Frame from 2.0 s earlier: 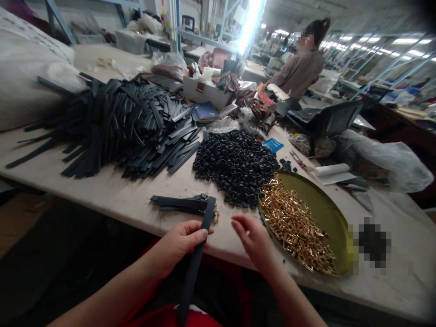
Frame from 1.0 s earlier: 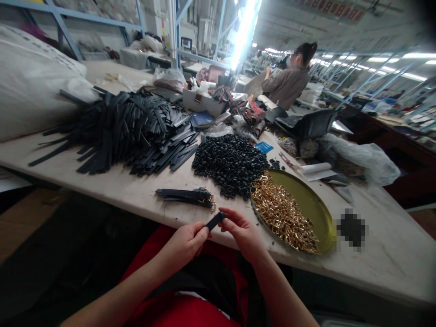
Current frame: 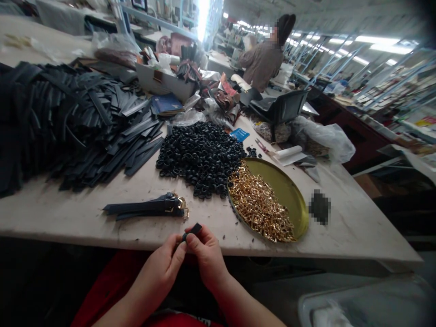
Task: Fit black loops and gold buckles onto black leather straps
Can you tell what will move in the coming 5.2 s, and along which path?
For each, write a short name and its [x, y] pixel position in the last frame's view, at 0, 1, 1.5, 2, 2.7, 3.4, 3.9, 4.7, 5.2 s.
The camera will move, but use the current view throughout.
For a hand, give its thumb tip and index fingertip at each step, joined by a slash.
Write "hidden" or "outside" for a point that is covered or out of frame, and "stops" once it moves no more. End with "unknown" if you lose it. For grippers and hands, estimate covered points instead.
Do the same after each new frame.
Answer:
black leather strap: [187, 236] [183, 262] [180, 247] [181, 238] [177, 256] [177, 273] [179, 247] [175, 253] [167, 264]
gold buckle: hidden hidden [180, 244] [173, 243] [169, 262] [169, 273] hidden hidden hidden
small black loop: hidden hidden hidden hidden hidden hidden hidden [205, 218] [185, 249]
left hand: [187, 245]/[189, 247] [184, 271]/[182, 282] [182, 255]/[189, 260] [180, 243]/[177, 255] [178, 264]/[175, 276] [175, 281]/[168, 297] [181, 251]/[182, 247] [178, 255]/[178, 263] [170, 267]/[176, 268]
right hand: [187, 238]/[186, 233] [242, 210]/[239, 210] [183, 245]/[182, 236] [185, 236]/[184, 238] [174, 274]/[174, 260] [178, 279]/[182, 279] [190, 236]/[186, 242] [203, 221]/[207, 221] [184, 254]/[189, 253]

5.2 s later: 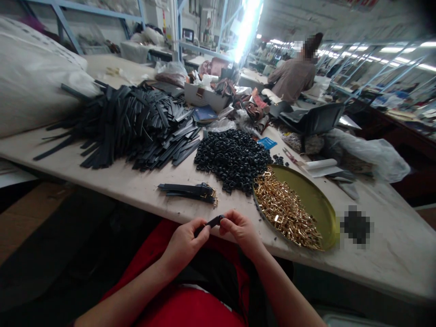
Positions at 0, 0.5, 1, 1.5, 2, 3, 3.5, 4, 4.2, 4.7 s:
black leather strap: [206, 226] [202, 225] [204, 229] [204, 241] [209, 240] [210, 251] [214, 253] [210, 231] [212, 217] [208, 202]
gold buckle: hidden [207, 223] [212, 226] [227, 232] hidden hidden [228, 252] [218, 229] [223, 216] hidden
small black loop: [220, 219] [212, 222] [214, 229] [211, 239] [211, 239] hidden hidden hidden hidden hidden
left hand: [210, 228]/[212, 232] [210, 226]/[211, 215] [211, 227]/[205, 229] [210, 248]/[216, 236] [213, 245]/[219, 237] [216, 256]/[218, 252] [215, 256]/[207, 272] [211, 231]/[203, 247] [213, 216]/[211, 230] [209, 204]/[204, 205]
right hand: [220, 220]/[222, 223] [215, 219]/[216, 219] [215, 223]/[209, 228] [218, 231]/[224, 227] [216, 233]/[215, 235] [218, 251]/[215, 252] [219, 252]/[214, 250] [214, 232]/[210, 229] [218, 214]/[212, 212] [214, 198]/[207, 197]

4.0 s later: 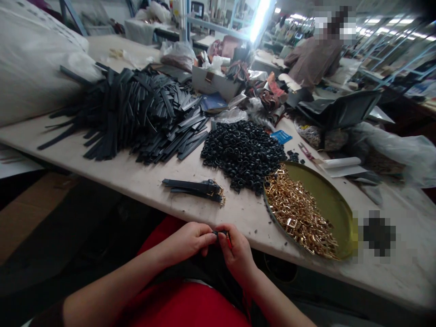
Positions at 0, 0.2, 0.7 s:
black leather strap: [216, 234] [219, 220] [215, 202]
gold buckle: [225, 233] [231, 219] hidden
left hand: [217, 235]/[208, 252] [221, 220]/[218, 234] [216, 205]/[211, 206]
right hand: [221, 235]/[217, 232] [225, 216]/[219, 214] [221, 199]/[213, 196]

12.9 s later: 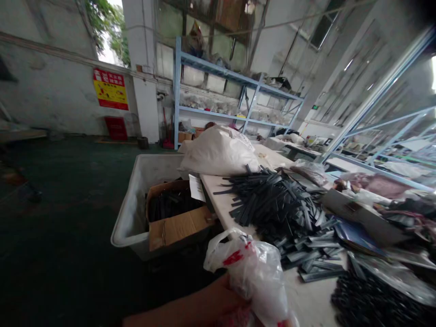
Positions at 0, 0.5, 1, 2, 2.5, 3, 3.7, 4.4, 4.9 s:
translucent plastic bag: [251, 272] [196, 186] [178, 159] hidden hidden hidden hidden hidden hidden

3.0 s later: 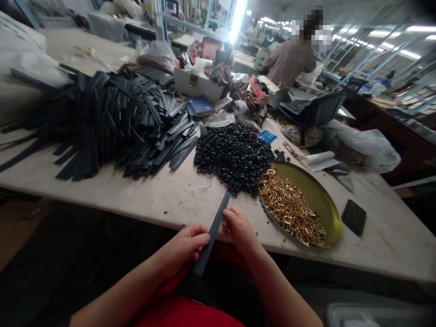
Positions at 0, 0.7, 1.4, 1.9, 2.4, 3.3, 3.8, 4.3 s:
black leather strap: [212, 234] [201, 225] [217, 217] [225, 226] [236, 217] hidden hidden [238, 212]
small black loop: hidden hidden [235, 209] [234, 219] hidden hidden hidden [233, 218]
gold buckle: hidden hidden hidden hidden hidden hidden [261, 199] [249, 217]
left hand: [215, 241]/[213, 244] [211, 199]/[213, 197] [220, 222]/[223, 228] [223, 231]/[223, 239] [229, 215]/[225, 208] unknown
right hand: [223, 210]/[226, 218] [224, 217]/[219, 215] [238, 207]/[233, 200] [235, 220]/[232, 210] [235, 222]/[237, 203] [273, 194]/[279, 193] [262, 202]/[260, 201] [247, 221]/[247, 214]

